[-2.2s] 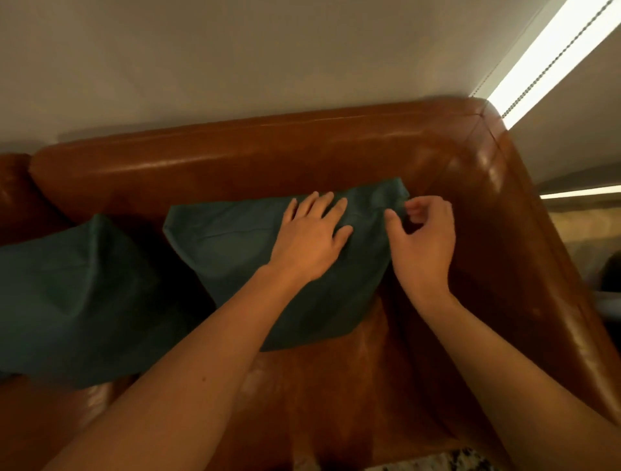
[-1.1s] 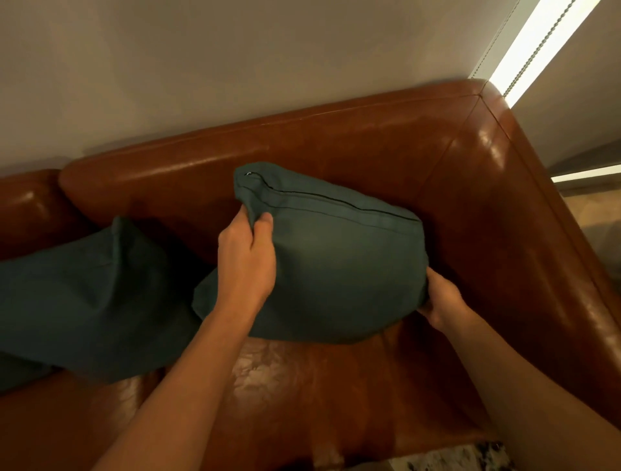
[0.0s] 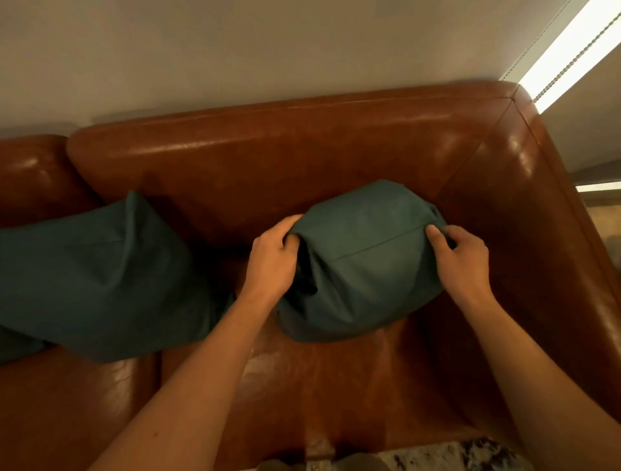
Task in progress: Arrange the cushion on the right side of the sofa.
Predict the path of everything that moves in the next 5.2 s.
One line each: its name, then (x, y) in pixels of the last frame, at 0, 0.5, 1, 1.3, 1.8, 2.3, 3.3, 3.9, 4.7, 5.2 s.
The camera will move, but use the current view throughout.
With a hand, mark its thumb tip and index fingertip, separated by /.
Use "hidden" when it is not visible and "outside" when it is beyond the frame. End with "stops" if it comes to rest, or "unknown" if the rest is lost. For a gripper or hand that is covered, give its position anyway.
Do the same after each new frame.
teal square cushion: (361, 262) (338, 248) (331, 244) (330, 245) (328, 246) (320, 251) (313, 252) (323, 246) (319, 253) (325, 249)
left hand: (291, 231)/(309, 214) (272, 200)/(267, 191) (267, 212)/(269, 230) (254, 210)/(258, 226) (256, 216)/(242, 230) (252, 218)/(260, 226) (246, 218)/(258, 225) (259, 220)/(261, 227) (251, 209)/(247, 226) (260, 204)/(235, 191)
right hand: (429, 225)/(425, 242) (310, 198)/(319, 171) (306, 197)/(312, 178) (308, 198)/(314, 179) (306, 200)/(313, 181) (246, 204)/(264, 198) (255, 212)/(269, 214) (261, 168)/(245, 174) (255, 196)/(257, 196) (328, 201)/(323, 184)

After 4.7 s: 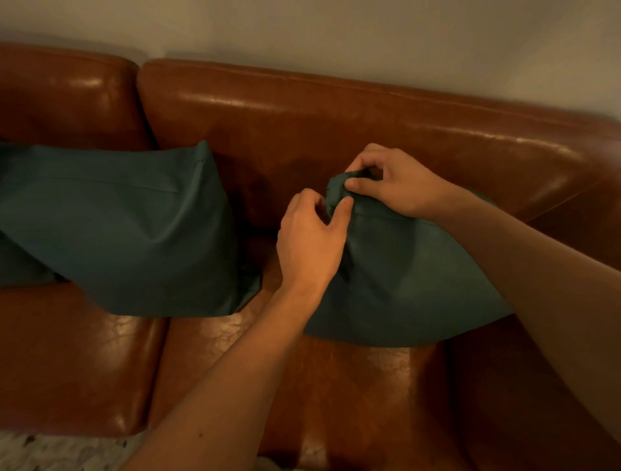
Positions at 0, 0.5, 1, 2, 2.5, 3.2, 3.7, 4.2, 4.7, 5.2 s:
left hand: (342, 196)/(330, 213) (355, 192)/(329, 170) (528, 222)/(531, 210) (470, 212)/(472, 205) (480, 206)/(481, 211) (490, 223)/(481, 211) (500, 202)/(483, 210) (502, 201)/(495, 218) (512, 209)/(508, 206) (495, 200)/(472, 214)
right hand: (344, 182)/(345, 182) (425, 208)/(423, 187) (502, 274)/(505, 264) (518, 243)/(512, 241) (505, 236)/(505, 232) (524, 241)/(523, 239) (518, 245)/(512, 245) (507, 236)/(509, 239) (544, 232)/(519, 239) (525, 243)/(523, 226)

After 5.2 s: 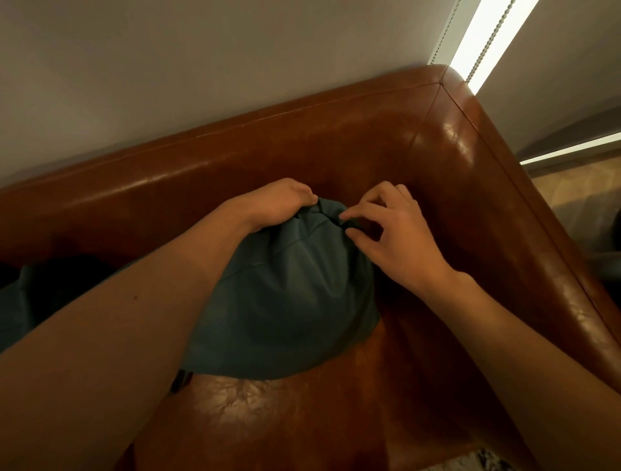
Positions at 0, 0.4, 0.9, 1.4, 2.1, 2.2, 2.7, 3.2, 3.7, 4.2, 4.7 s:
teal square cushion: (262, 293) (262, 286) (260, 287) (260, 290) (263, 291) (267, 290) (266, 290) (269, 289) (272, 286) (275, 278) (275, 287)
left hand: (319, 196)/(310, 216) (323, 203)/(321, 191) (311, 219)/(312, 217) (318, 229)/(316, 233) (350, 189)/(343, 202) (349, 154)/(346, 173) (362, 199)/(355, 204) (376, 175)/(359, 197) (314, 237)/(308, 214) (266, 251)/(255, 219) (210, 256)/(187, 249)
right hand: (348, 229)/(341, 215) (360, 201)/(354, 205) (366, 197)/(360, 198) (360, 226)/(362, 219) (364, 230)/(365, 228) (364, 236)/(365, 233) (369, 230)/(368, 231) (355, 210)/(368, 212) (379, 189)/(386, 197) (266, 245)/(260, 220) (305, 226)/(327, 210)

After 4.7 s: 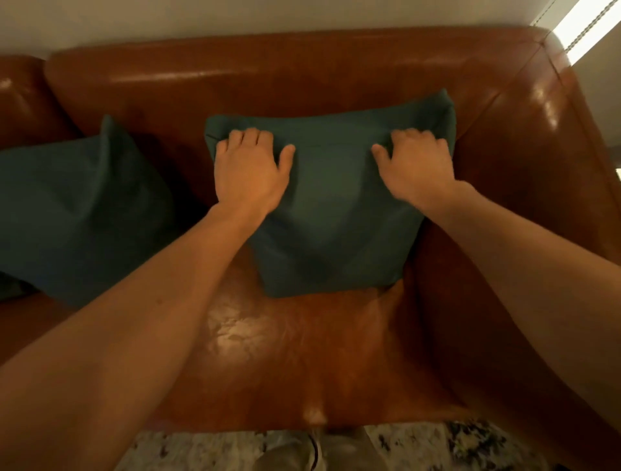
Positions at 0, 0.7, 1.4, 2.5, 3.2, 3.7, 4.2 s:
teal square cushion: (332, 199) (333, 201) (332, 213) (336, 199) stops
left hand: (285, 146)/(259, 140) (311, 144)/(273, 123) (304, 166)/(269, 142) (249, 206)/(243, 193) (243, 206)/(257, 203) (258, 269)/(264, 267) (288, 288)/(287, 293)
right hand: (380, 143)/(399, 138) (361, 143)/(390, 135) (353, 170)/(372, 144) (287, 164)/(300, 130) (290, 159)/(300, 128) (290, 164)/(299, 133) (356, 177)/(356, 151)

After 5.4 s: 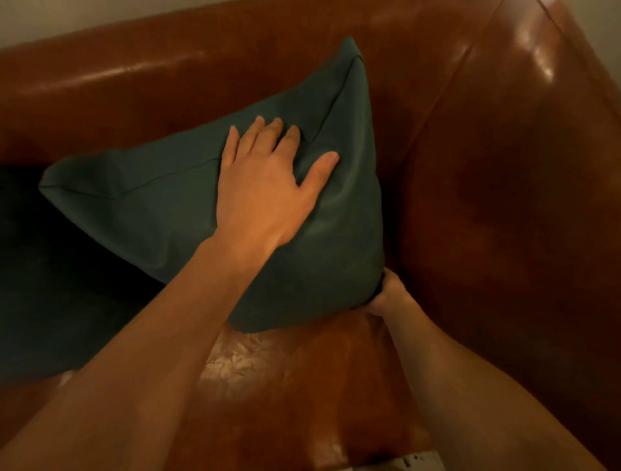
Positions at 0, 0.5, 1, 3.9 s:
teal square cushion: (252, 206) (259, 207) (267, 203) (295, 200)
left hand: (329, 152)/(293, 124) (348, 159)/(311, 130) (363, 163)/(326, 135) (226, 304)/(228, 305)
right hand: (379, 258)/(354, 265) (372, 264)/(372, 263) (381, 265)/(386, 261) (232, 236)/(240, 184)

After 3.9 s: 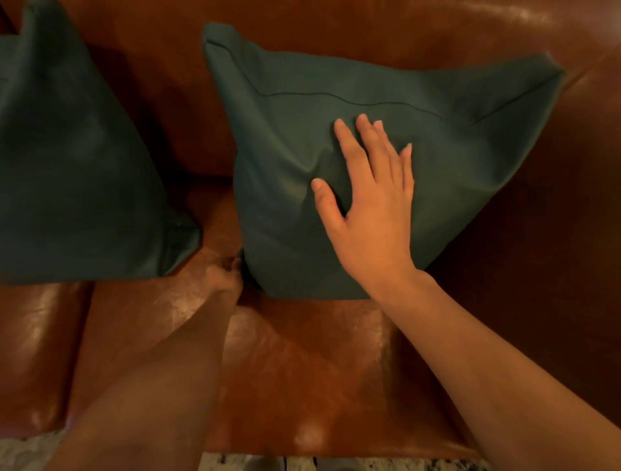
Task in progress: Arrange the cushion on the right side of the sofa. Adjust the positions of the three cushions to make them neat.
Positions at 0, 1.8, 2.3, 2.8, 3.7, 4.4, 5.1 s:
teal square cushion: (359, 170) (348, 170) (362, 181) (369, 180) (379, 178) (379, 192) (379, 192)
left hand: (240, 262)/(239, 264) (280, 297)/(273, 299) (414, 91)/(409, 56) (327, 108)/(312, 81) (278, 197)/(295, 212) (271, 233)/(278, 238) (37, 326)/(41, 327)
right hand: (322, 174)/(346, 123) (347, 293)/(334, 299) (422, 91)/(411, 46) (583, 113)/(576, 90) (493, 205)/(467, 206) (460, 274)/(454, 276) (199, 300)/(195, 299)

